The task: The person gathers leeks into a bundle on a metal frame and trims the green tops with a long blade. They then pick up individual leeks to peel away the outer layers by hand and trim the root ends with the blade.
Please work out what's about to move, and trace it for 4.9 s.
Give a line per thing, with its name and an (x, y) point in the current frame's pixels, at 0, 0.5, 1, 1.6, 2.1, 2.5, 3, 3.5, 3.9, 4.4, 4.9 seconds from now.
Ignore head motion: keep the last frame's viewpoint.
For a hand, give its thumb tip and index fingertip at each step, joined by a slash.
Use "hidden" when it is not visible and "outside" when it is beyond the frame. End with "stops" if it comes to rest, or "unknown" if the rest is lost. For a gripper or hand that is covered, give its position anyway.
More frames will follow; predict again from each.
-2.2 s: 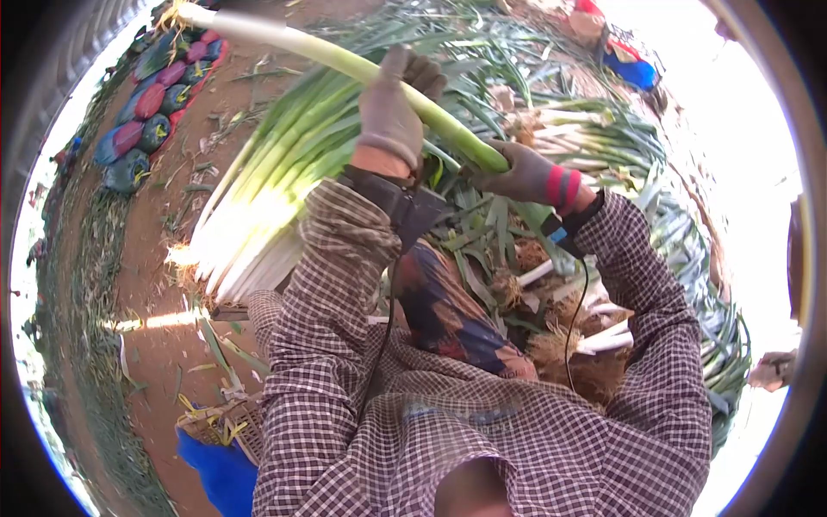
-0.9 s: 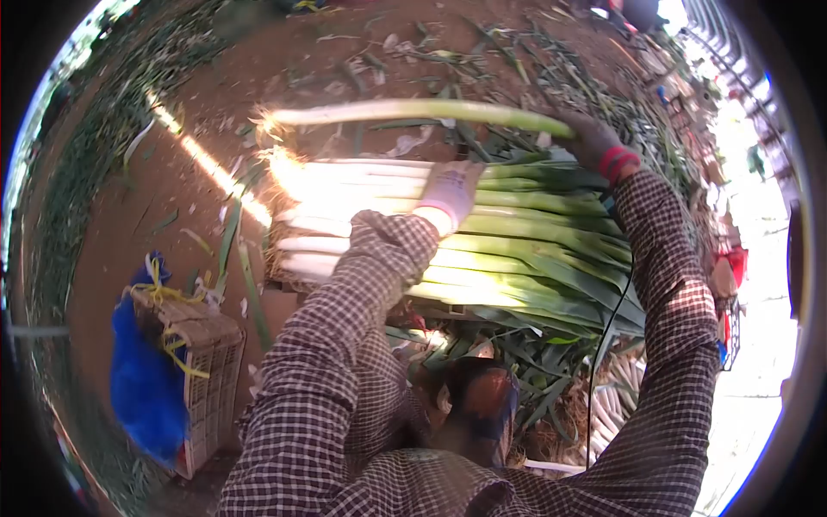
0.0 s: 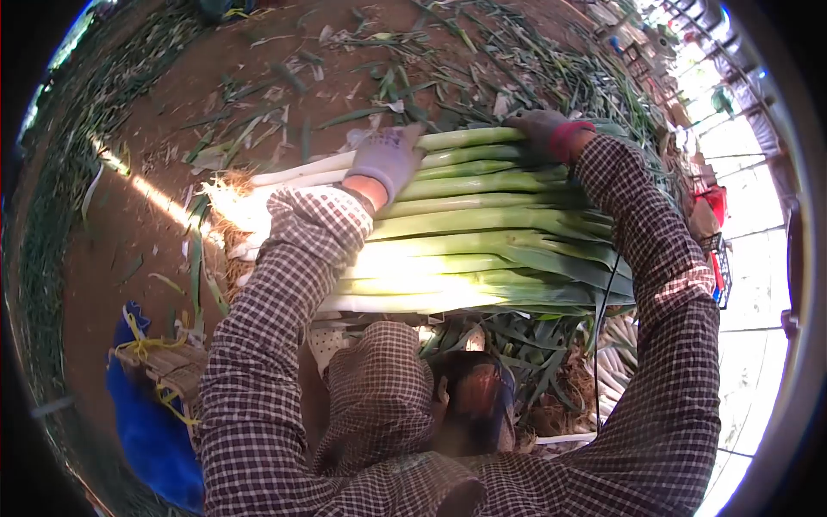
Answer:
single peeled leek: (424, 142) (430, 148) (434, 152) (433, 153) (428, 151) (407, 152) (478, 143) stops
left hand: (424, 156)/(422, 137) (425, 165)/(417, 140) (423, 172)/(422, 142) (419, 168)/(424, 139) (419, 168)/(422, 139) (396, 156)/(393, 131) (312, 209)/(317, 191) (447, 177)/(436, 141) (483, 187)/(467, 142) stops
right hand: (522, 146)/(509, 129) (469, 128)/(476, 118) (558, 127)/(564, 125) (577, 157)/(568, 158) (581, 128)/(578, 119) (481, 152)/(475, 130) (474, 149)/(467, 149) (474, 156)/(467, 144) (559, 156)/(554, 126) (576, 167)/(571, 150) (574, 152)/(576, 122)

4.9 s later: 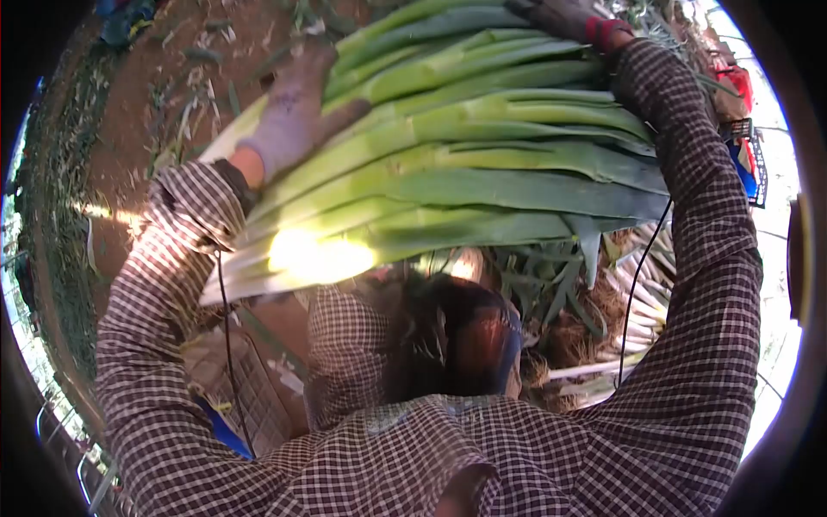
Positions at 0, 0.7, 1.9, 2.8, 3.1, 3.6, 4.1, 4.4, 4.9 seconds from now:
left hand: (359, 107)/(330, 49) (366, 101)/(333, 48) (313, 224)/(265, 179) (208, 227)/(205, 220) (212, 234)/(208, 224) (212, 208)/(198, 200) (560, 287)/(579, 277) (595, 265)/(607, 257) (617, 269)/(629, 243)
right hand: (512, 8)/outside (480, 228)/(459, 124) (427, 233)/(374, 148) (404, 258)/(372, 176) (421, 267)/(394, 184) (511, 356)/(528, 338) (493, 397)/(492, 391) (476, 404)/(479, 396) (487, 414)/(491, 408)

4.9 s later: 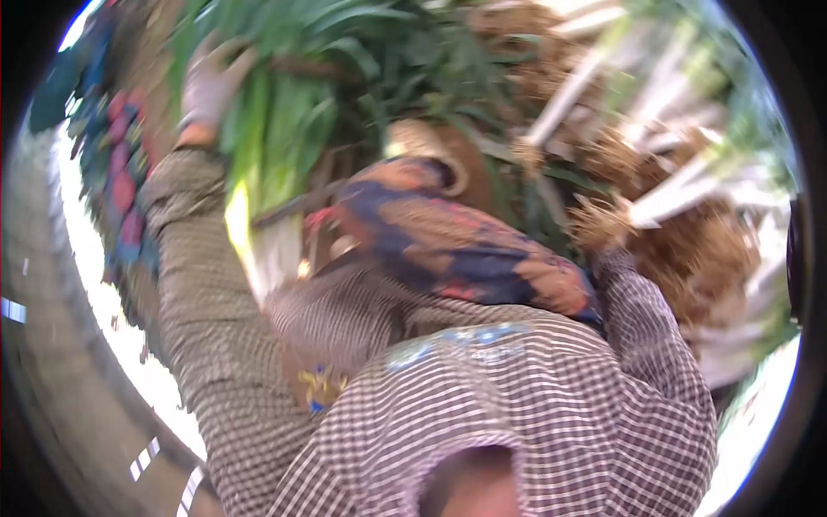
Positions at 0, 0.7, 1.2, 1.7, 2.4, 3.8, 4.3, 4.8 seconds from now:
long blade with orange cloth-wrapped handle: hidden hidden hidden hidden (554, 221) outside (187, 37) (211, 21)
left hand: (249, 54)/(244, 38) (325, 169)/(321, 157) (328, 162)/(325, 161) (330, 161)/(328, 158) (240, 150)/(232, 144) (214, 98)/(209, 84) (223, 90)/(209, 72) (239, 90)/(230, 63)
right hand: (584, 260)/(591, 250) (610, 270)/(619, 260) (615, 295)/(627, 284) (615, 299)/(627, 286) (611, 325)/(621, 305) outside (243, 30)/(235, 16) (259, 16)/outside

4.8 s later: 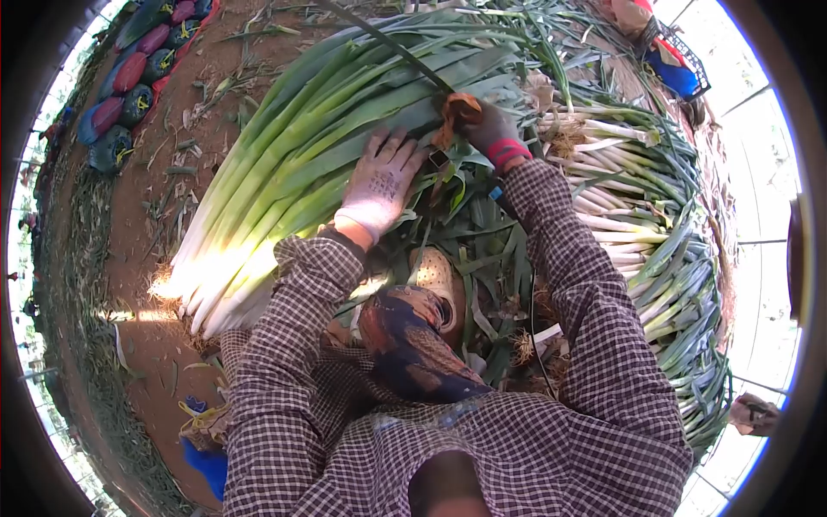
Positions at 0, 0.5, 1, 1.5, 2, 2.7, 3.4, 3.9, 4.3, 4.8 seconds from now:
long blade with orange cloth-wrapped handle: (420, 67) (409, 44) (418, 47) (410, 41) (384, 48) (389, 17) (382, 54) (384, 55) (385, 51) (376, 51)
left hand: (410, 179)/(425, 148) (411, 171)/(421, 142) (325, 49)/(315, 53) (343, 64)/(316, 58) stops
right hand: (459, 119)/(466, 100) (444, 132)/(443, 121) (450, 139)/(445, 125) (470, 118)/(473, 87) (454, 94)/(477, 87) (453, 96)/(448, 81) (441, 97)/(456, 83) (436, 105)/(453, 90) (439, 94)/(455, 82) (432, 86)/(448, 73)

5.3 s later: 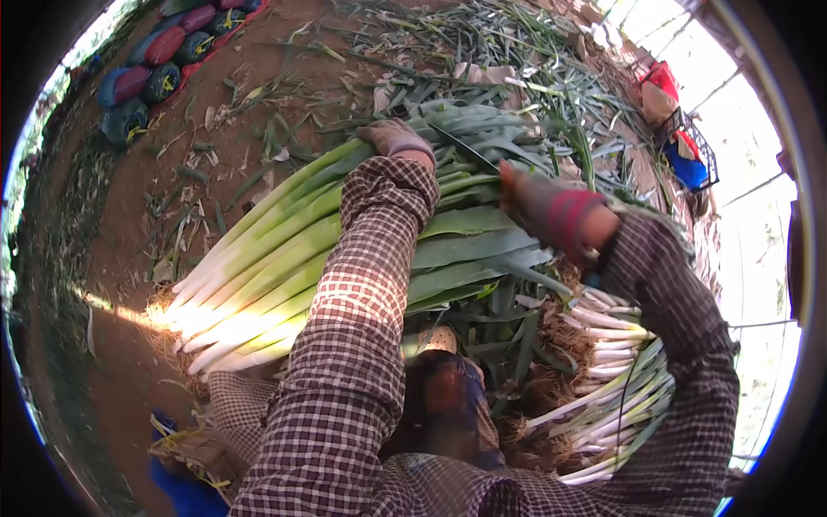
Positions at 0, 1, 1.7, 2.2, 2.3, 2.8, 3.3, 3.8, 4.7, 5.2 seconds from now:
long blade with orange cloth-wrapped handle: (473, 153) (473, 178) (534, 213) (539, 225) (544, 232) (526, 228) (523, 233) (523, 254) (517, 254) (507, 245)
left hand: (420, 140)/(390, 120) (426, 124)/(399, 107) (486, 235)/(477, 192) (497, 252)/(486, 201) (496, 250)/(484, 199) (499, 274)/(491, 214) (487, 254)/(486, 217) (494, 251)/(485, 218) (491, 245)/(487, 227) (487, 246)/(487, 231)
right hand: (500, 186)/(513, 199) (493, 218)/(497, 218) (557, 259)/(556, 260) (552, 274)/(557, 275) (554, 284)/(556, 275) (546, 284)/(552, 267) (540, 288)/(550, 275) (539, 314)/(552, 300) (534, 305)/(546, 291) (520, 293)/(529, 279)

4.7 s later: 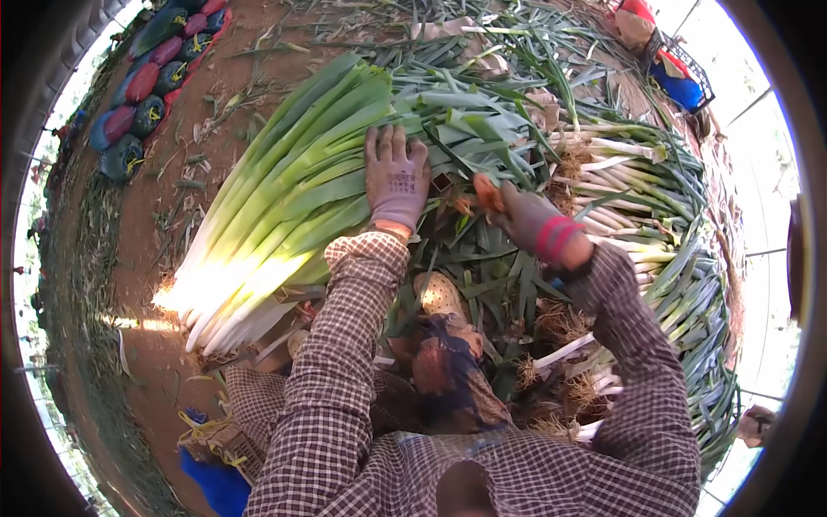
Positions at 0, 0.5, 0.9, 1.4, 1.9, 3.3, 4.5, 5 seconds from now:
long blade with orange cloth-wrapped handle: (459, 163) (447, 157) (461, 177) (438, 173) (446, 194) (445, 182) (394, 130) (442, 176)
right hand: (492, 213)/(504, 196) (473, 202)/(483, 189) (487, 215)/(492, 201) (458, 202)/(459, 193) (460, 210)/(464, 203) (454, 190)/(459, 192) (407, 147)/(406, 148) (449, 187)/(455, 204)

